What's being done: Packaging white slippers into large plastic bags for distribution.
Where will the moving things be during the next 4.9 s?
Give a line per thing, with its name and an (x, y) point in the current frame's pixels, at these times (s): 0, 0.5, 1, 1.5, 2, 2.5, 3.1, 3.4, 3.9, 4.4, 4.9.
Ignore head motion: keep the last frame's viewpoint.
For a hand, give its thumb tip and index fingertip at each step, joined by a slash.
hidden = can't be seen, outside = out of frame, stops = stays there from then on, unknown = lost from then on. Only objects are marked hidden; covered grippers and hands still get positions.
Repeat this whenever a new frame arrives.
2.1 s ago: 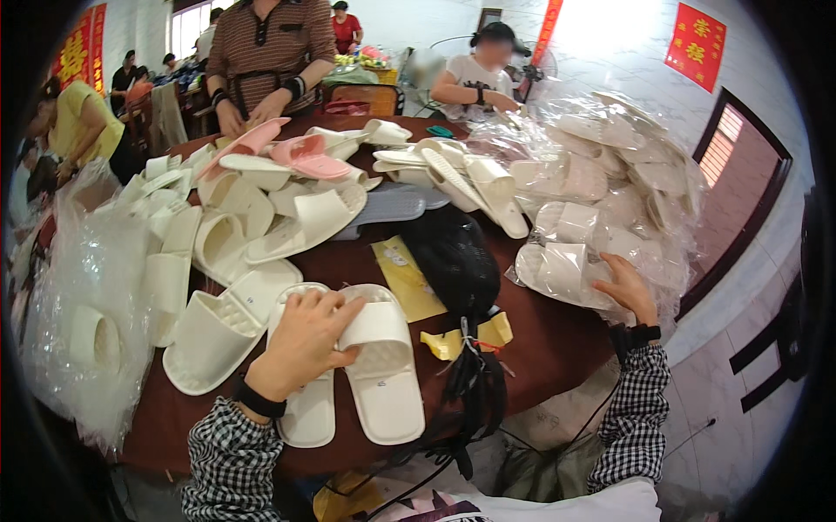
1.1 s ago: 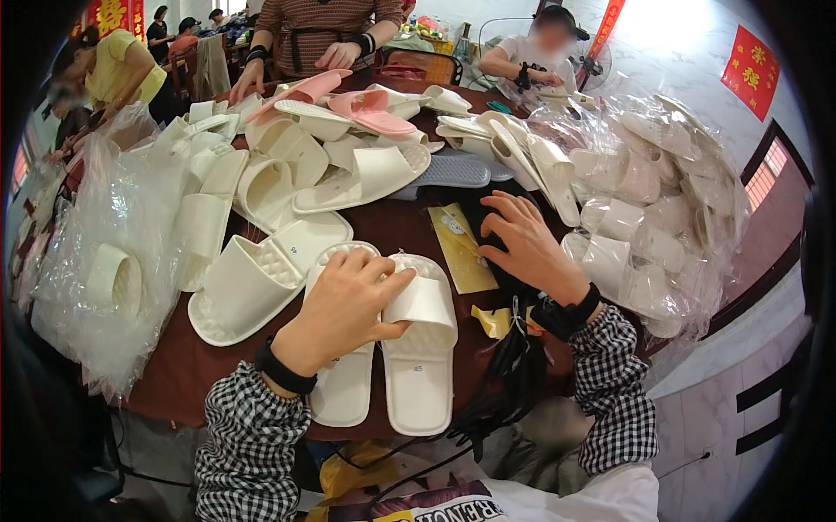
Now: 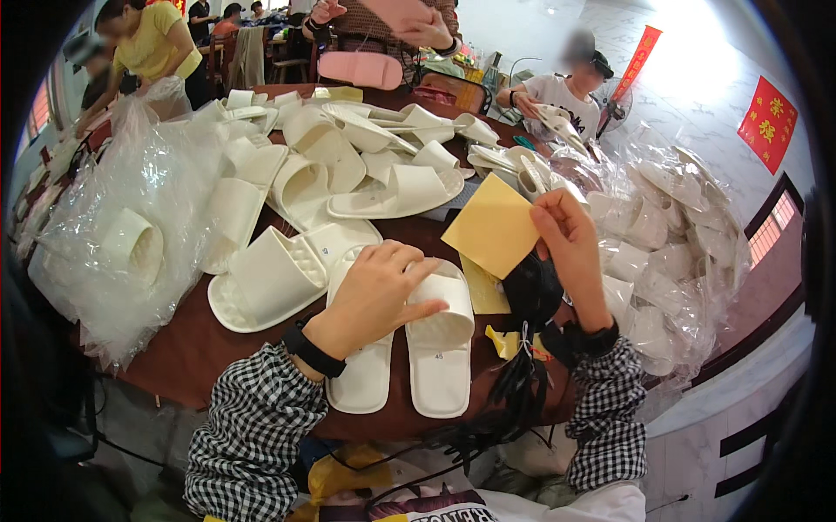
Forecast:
yellow sticker sheet: (494, 224) (437, 240) (429, 250) (437, 250) (408, 246) (411, 235) (430, 266) (437, 291) (443, 284) (429, 298) (428, 284)
left hand: (434, 301)/(433, 265) (405, 261)/(405, 240) (389, 250)/(394, 227) (393, 242)/(408, 250) (359, 225)/(363, 205) (363, 234)/(380, 228) (391, 266)/(396, 251) (393, 273)/(406, 245) (413, 278)/(414, 266) (412, 282)/(410, 274) (405, 272)/(411, 260)
right hand: (531, 213)/(531, 216) (421, 295)/(429, 290) (450, 263)/(459, 232) (471, 255)/(470, 239) (438, 303)/(441, 308) (450, 288)/(456, 285) (452, 269)/(448, 251) (440, 276)/(445, 230) (454, 265)/(455, 251) (435, 281)/(428, 262) (441, 269)/(435, 234)

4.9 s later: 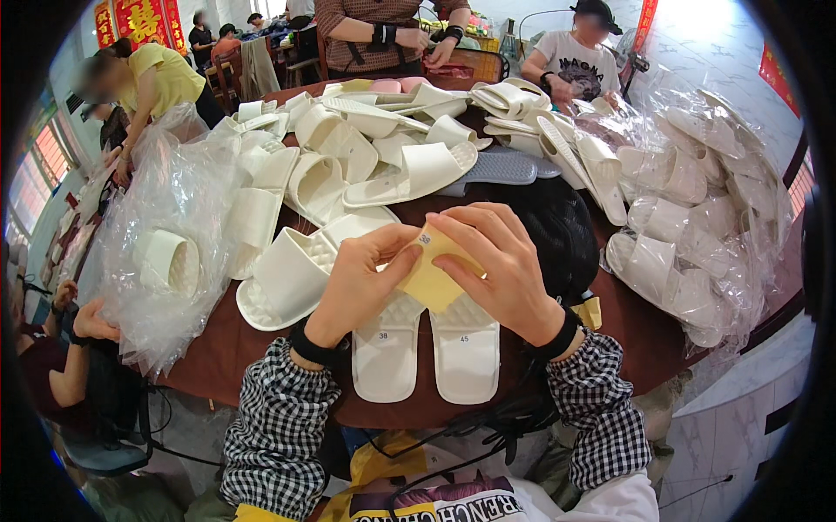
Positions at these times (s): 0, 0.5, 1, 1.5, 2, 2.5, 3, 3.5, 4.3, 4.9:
yellow sticker sheet: (436, 266) (428, 255) (432, 235) (427, 246) (429, 248) (432, 246) (445, 238) (438, 245) (444, 260) (446, 260)
white slipper: (169, 261) (169, 261) (169, 261) (169, 232) (189, 189) (250, 165) (205, 194) (205, 194) (205, 194) (168, 163)
white slipper: (255, 219) (255, 219) (255, 219) (255, 219) (255, 219) (255, 219) (255, 219) (228, 227) (204, 284) (204, 284)
white slipper: hidden hidden hidden hidden hidden (170, 247) (170, 247) (170, 247) (157, 224) (131, 191)
left hand: (419, 254)/(426, 241) (403, 242)/(407, 234) (400, 237)/(403, 226) (181, 229)/(161, 190) (188, 169)/(175, 150) (255, 189)/(261, 150) (271, 191)/(259, 151) (236, 219)/(217, 200) (172, 231)/(171, 219) (169, 208)/(165, 190)
right hand: (453, 247)/(439, 213) (456, 267)/(432, 238) (454, 273)/(437, 217) (452, 279)/(426, 247) (452, 278)/(426, 249) (457, 277)/(429, 250) (465, 269)/(444, 241) (463, 277)/(437, 248) (468, 286)/(444, 262) (469, 288)/(446, 264)

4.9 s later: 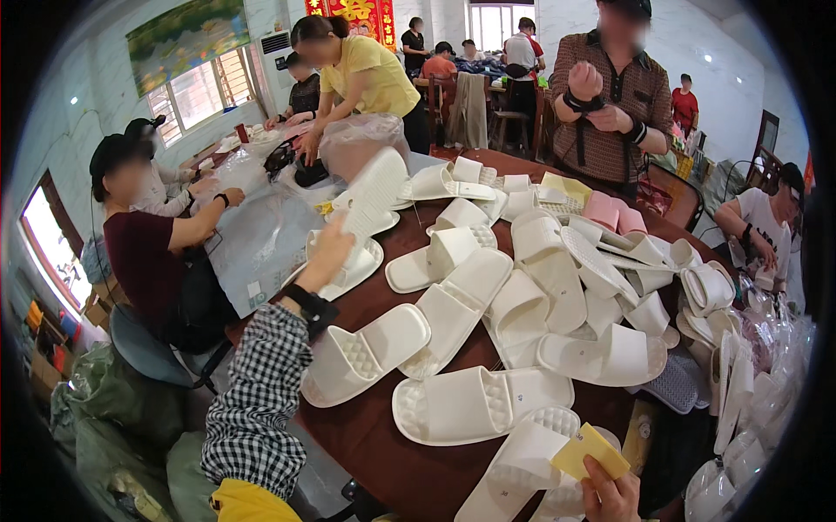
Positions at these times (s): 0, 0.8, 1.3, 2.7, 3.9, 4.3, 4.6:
white slipper: (368, 196) (280, 127) (311, 171) hidden hidden hidden hidden
white slipper: (366, 354) (366, 354) (366, 354) (412, 267) (347, 225) (316, 272) (336, 292)
white slipper: (441, 258) (441, 258) (441, 258) (441, 258) (331, 251) (305, 293) (341, 304)
left hand: (350, 237)/(351, 213) (267, 167)/(262, 134) (292, 211)/(298, 178) (404, 291)/(416, 224) (341, 282)/(302, 230) (294, 311)/(299, 277) (318, 328)/(342, 276)

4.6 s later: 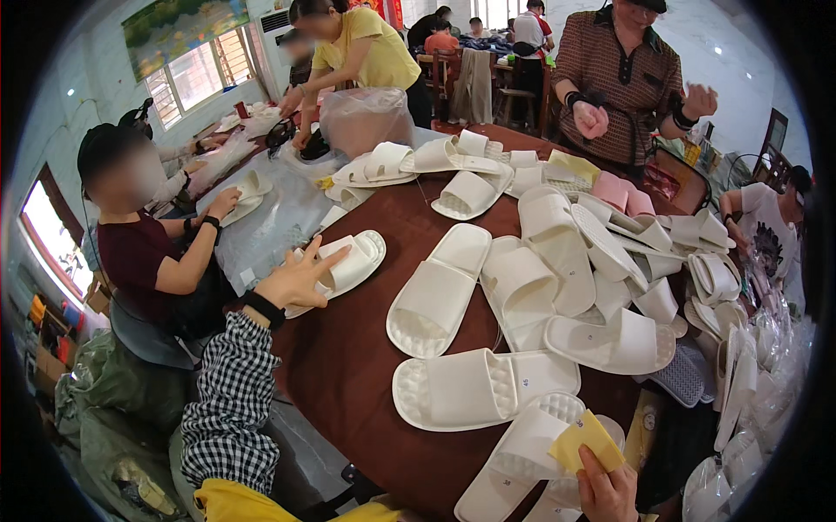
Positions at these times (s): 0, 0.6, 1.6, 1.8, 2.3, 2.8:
yellow sticker sheet: (585, 444) (592, 442) (602, 430) (605, 429) (648, 409) (654, 397)
white slipper: (337, 268) (347, 227) (376, 228) (369, 230) stops
white slipper: (342, 279) (361, 237) (403, 232) (378, 242) stops
left hand: (318, 305)/(344, 250) (358, 249)/(363, 217) (405, 244)/(403, 206) (457, 275)/(458, 238) (598, 411)/(604, 339) (285, 329)/(273, 317)
right hand: (587, 473)/(585, 452) (590, 468)/(590, 446) (600, 460)/(602, 437) (601, 458)/(607, 433) (634, 441)/(652, 409) (649, 431)/(663, 397)

